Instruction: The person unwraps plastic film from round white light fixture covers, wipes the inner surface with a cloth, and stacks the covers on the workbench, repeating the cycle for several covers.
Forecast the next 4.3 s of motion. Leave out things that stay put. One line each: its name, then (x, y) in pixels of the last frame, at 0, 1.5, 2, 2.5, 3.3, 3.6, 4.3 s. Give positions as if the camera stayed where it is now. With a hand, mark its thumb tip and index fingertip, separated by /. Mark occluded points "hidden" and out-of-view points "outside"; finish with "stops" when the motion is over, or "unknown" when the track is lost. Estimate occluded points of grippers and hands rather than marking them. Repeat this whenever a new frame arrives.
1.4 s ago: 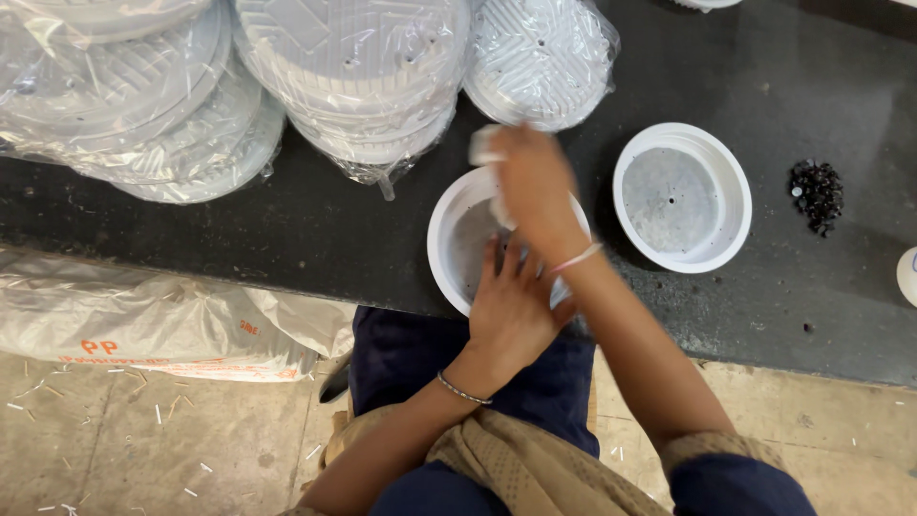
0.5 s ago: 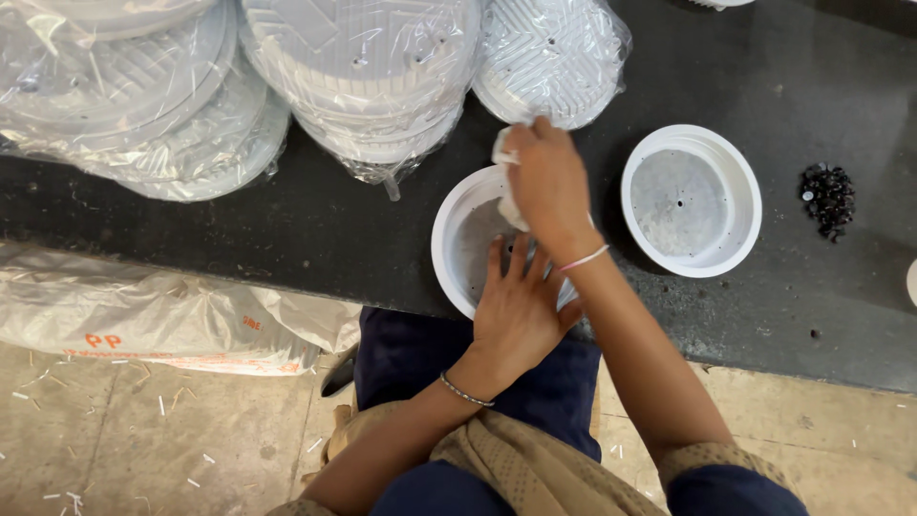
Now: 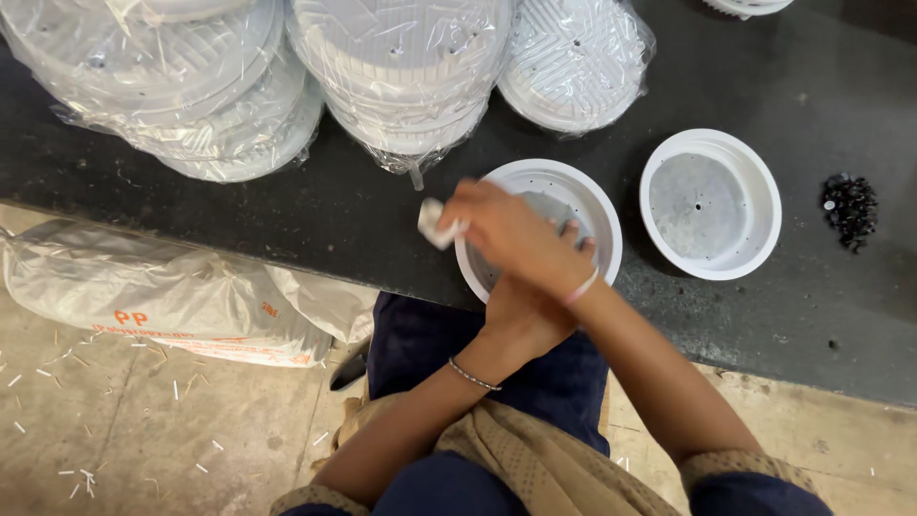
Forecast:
white wiping cloth: (438, 222) (615, 338) (891, 301) outside (911, 301) stops
small round white fixture cover: (709, 204) (709, 204) (709, 204) (697, 206) (666, 195) (658, 200) (669, 201)
large round white fixture cover: (539, 236) (565, 277) (572, 286) stops
left hand: (594, 296)/(588, 238) (526, 215)/(544, 179) (526, 242)/(539, 202) (662, 276)/(676, 267) (645, 159)/(640, 158) (623, 152)/(622, 153) (641, 155)/(641, 158)
right hand: (469, 230)/(451, 225) (618, 360)/(610, 343) (866, 307)/(885, 289) outside (900, 298)/outside (832, 254)/(847, 253) (719, 208)/(722, 196)

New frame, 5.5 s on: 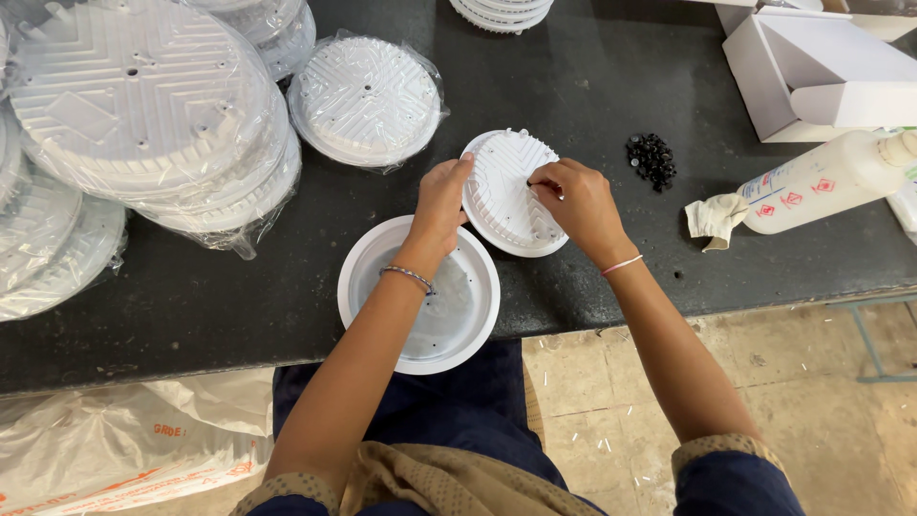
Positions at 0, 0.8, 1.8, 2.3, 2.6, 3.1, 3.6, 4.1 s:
small round white fixture cover: (514, 192) (519, 190) (538, 183) (609, 108) outside outside outside outside
small black grommet: (530, 182) (530, 182) (550, 189) hidden hidden hidden hidden hidden
left hand: (467, 156)/(477, 163) (483, 175)/(480, 164) (500, 201)/(487, 143) (406, 211)/(389, 164) (337, 291)/(315, 267) (338, 299)/(312, 276) (342, 300)/(316, 279) (340, 299)/(319, 283)
right hand: (538, 189)/(535, 179) (537, 180)/(539, 127) (590, 147)/(579, 119) (680, 129)/(674, 104) unknown

